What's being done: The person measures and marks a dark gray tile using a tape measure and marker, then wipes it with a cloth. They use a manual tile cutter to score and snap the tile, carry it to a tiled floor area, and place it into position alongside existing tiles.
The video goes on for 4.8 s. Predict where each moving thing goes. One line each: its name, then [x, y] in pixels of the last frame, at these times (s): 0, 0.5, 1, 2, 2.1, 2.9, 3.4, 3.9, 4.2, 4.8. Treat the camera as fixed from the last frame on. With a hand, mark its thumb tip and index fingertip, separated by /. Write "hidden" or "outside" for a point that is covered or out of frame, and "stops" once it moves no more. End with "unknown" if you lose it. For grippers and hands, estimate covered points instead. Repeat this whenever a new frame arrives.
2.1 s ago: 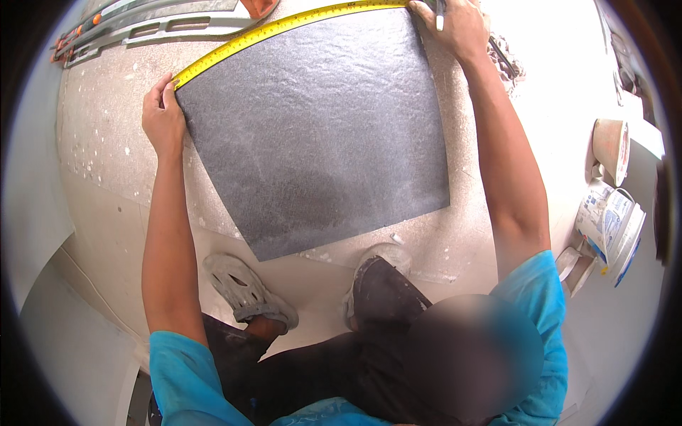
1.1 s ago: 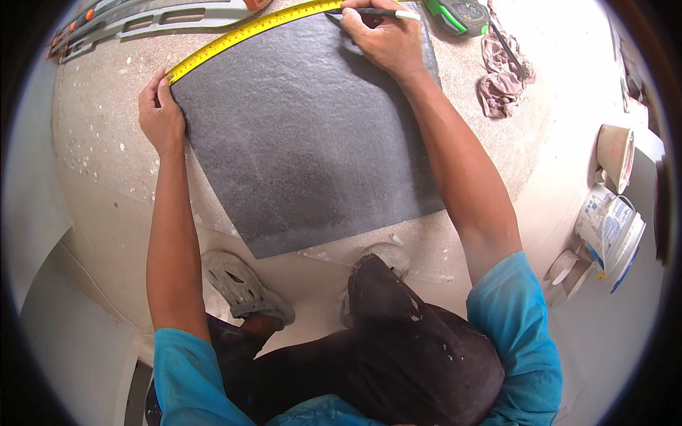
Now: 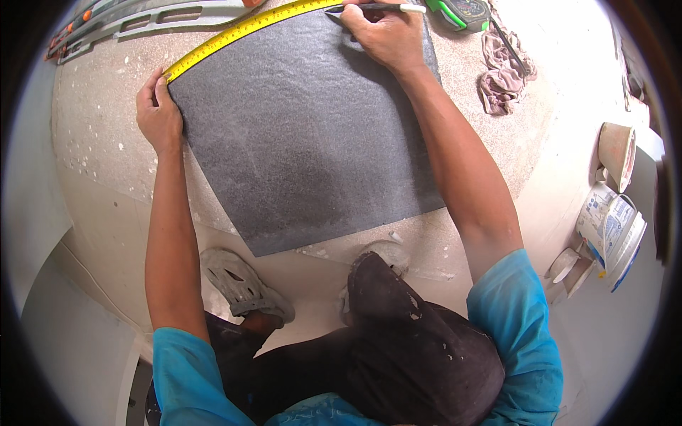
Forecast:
green and black tape measure: [460, 13] [445, 4] [462, 71] [483, 181] [486, 186] [496, 203] stops
black marker with white end: [378, 7] [456, 5] [473, 61] [483, 171] [492, 174] [521, 227] [475, 227] [463, 218] [456, 206] [449, 211]
small clear marker cap: [395, 235] [395, 235] [395, 235] hidden hidden hidden [425, 224] [426, 223] [424, 221] [427, 230]
left hand: [162, 80]/[159, 70] [161, 78]/[162, 70] [135, 113]/[133, 101] [395, 227]/[397, 225] [397, 229]/[399, 225] [425, 230]/[433, 216] [429, 230]/[446, 190] [430, 229]/[447, 198] [429, 229]/[441, 198] [221, 180]/[192, 186]
right hand: [355, 3]/[356, 2] [431, 10]/outside [426, 82]/[455, 33] [468, 182]/[494, 165] [476, 186]/[501, 170] [515, 225]/[512, 213] [466, 236]/[467, 230] [451, 227]/[452, 221] [445, 216]/[443, 215] [460, 183]/[483, 167]

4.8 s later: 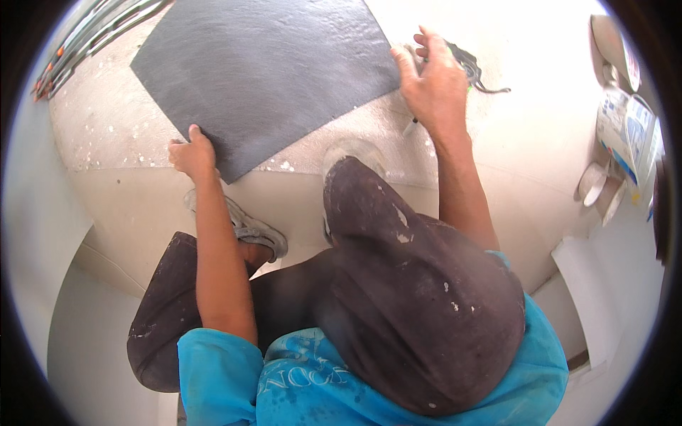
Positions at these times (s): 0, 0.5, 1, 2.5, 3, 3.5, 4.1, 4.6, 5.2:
dark gray tile: [266, 66] [268, 55] [277, 51] [265, 56] stops
green and black tape measure: [460, 64] [460, 64] [434, 50] outside outside hidden hidden [404, 64] [415, 80]
left hand: [193, 128]/[174, 143] [192, 130]/[187, 139] [192, 132]/[191, 135] [123, 68]/[128, 65] [132, 64]/[132, 62] [132, 67]/[132, 64] [129, 73]/[128, 72] [207, 178]/[204, 178] [220, 178]/[216, 178]
right hand: [402, 55]/[428, 36] [374, 46]/[392, 23] [417, 48]/[425, 26] outside outside outside outside [424, 58]/[423, 54] [426, 69]/[430, 68]

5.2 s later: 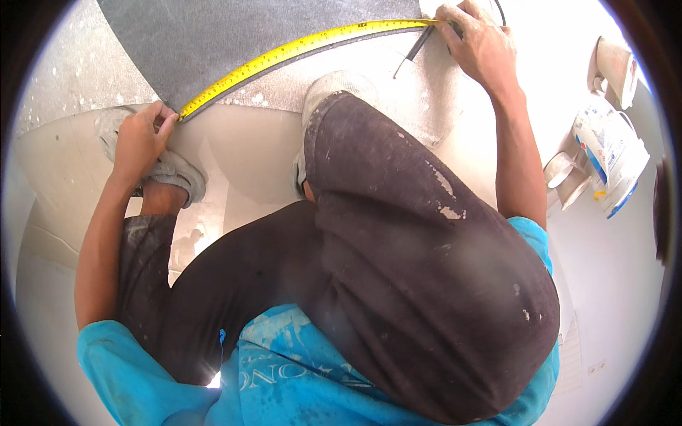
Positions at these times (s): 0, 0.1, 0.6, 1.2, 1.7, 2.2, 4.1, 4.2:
dark gray tile: [245, 27] [245, 27] [245, 27] [245, 27] [245, 27] outside hidden hidden
green and black tape measure: [454, 26] [454, 26] [467, 40] [476, 21] outside outside [116, 34] [116, 34]
left hand: [172, 117]/[166, 118] [172, 117]/[166, 117] [157, 117]/[152, 116] [388, 1]/outside [457, 0]/outside [152, 47]/[125, 65] unknown
right hand: [447, 21]/[450, 22] [446, 21]/[449, 21] [452, 33]/[454, 25] [439, 31]/outside outside outside unknown

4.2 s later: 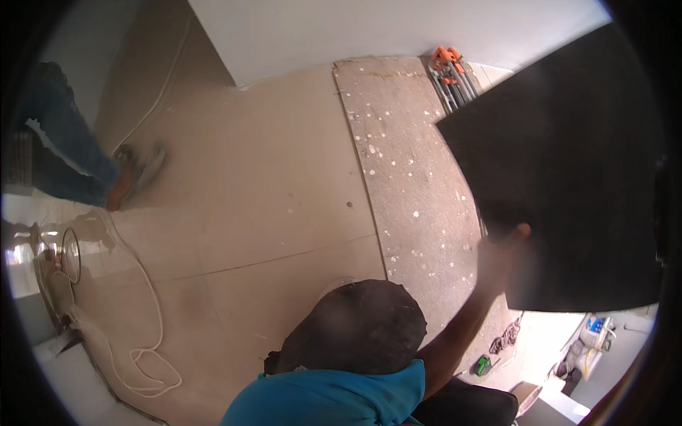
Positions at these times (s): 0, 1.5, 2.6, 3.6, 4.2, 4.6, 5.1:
dark gray tile: [565, 176] [294, 92] [374, 117] [378, 164] [429, 146] [444, 136] [448, 130]
manual tile cutter with orange sliding handle: [456, 87] [477, 177] [456, 183] [473, 156] stops
left hand: [524, 226]/[519, 230] [346, 198]/[302, 180] [380, 217]/[335, 178] [349, 190]/[330, 210] [371, 160]/[360, 180] [398, 138]/[377, 156] [412, 136]/[386, 148]
right hand: [656, 212]/[653, 215] [492, 140]/[488, 138] [518, 312]/[517, 304] [491, 149]/[478, 157] [490, 152]/[482, 163] [493, 151]/[496, 164] [495, 145]/[498, 156]

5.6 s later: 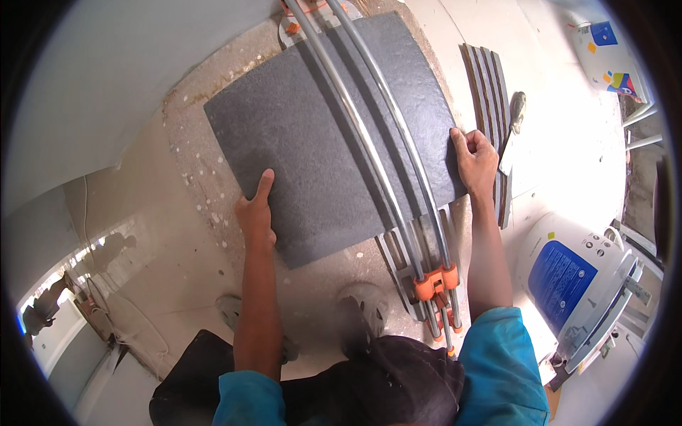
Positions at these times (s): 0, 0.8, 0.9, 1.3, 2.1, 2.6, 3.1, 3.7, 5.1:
dark gray tile: [336, 138] [345, 166] [348, 168] [344, 148] [338, 138] [336, 139] [344, 163] [337, 160] [345, 179]
manual tile cutter with orange sliding handle: [394, 165] [394, 165] [394, 165] [394, 165] [394, 165] [394, 165] [394, 165] [412, 219] [424, 251]
left hand: [269, 172]/[260, 183] [262, 171]/[253, 184] [259, 170]/[251, 185] [264, 172]/[245, 189] [272, 175]/[246, 193] [270, 175]/[241, 196] [283, 176]/[250, 182] [289, 171]/[259, 175] [291, 168]/[262, 172]
right hand: [454, 130]/[465, 149] [456, 126]/[466, 146] [457, 125]/[465, 146] [450, 129]/[464, 147] [453, 129]/[463, 149] [452, 129]/[462, 149] [457, 126]/[465, 145] [446, 349]/[460, 340] [455, 342]/[469, 321]

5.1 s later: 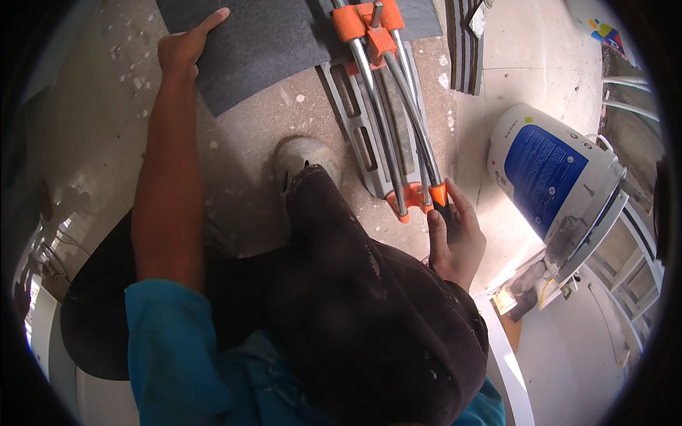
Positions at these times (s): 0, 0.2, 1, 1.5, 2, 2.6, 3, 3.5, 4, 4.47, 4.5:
dark gray tile: [288, 32] [287, 29] [289, 28] [286, 15] [284, 13] [274, 3] outside outside stops
manual tile cutter with orange sliding handle: [384, 91] [382, 86] [382, 83] [372, 56] [362, 39] [351, 25] [354, 40] [349, 28] stops
left hand: [226, 16]/[195, 36] [227, 15]/[202, 35] [226, 18]/[200, 37] [227, 17]/[161, 32] [230, 17]/[163, 26] [230, 19]/[168, 28] stops
right hand: [433, 214]/[448, 184] [431, 210]/[446, 181] [430, 211]/[445, 183] [426, 180]/[430, 144] [399, 39]/outside outside outside outside outside outside outside

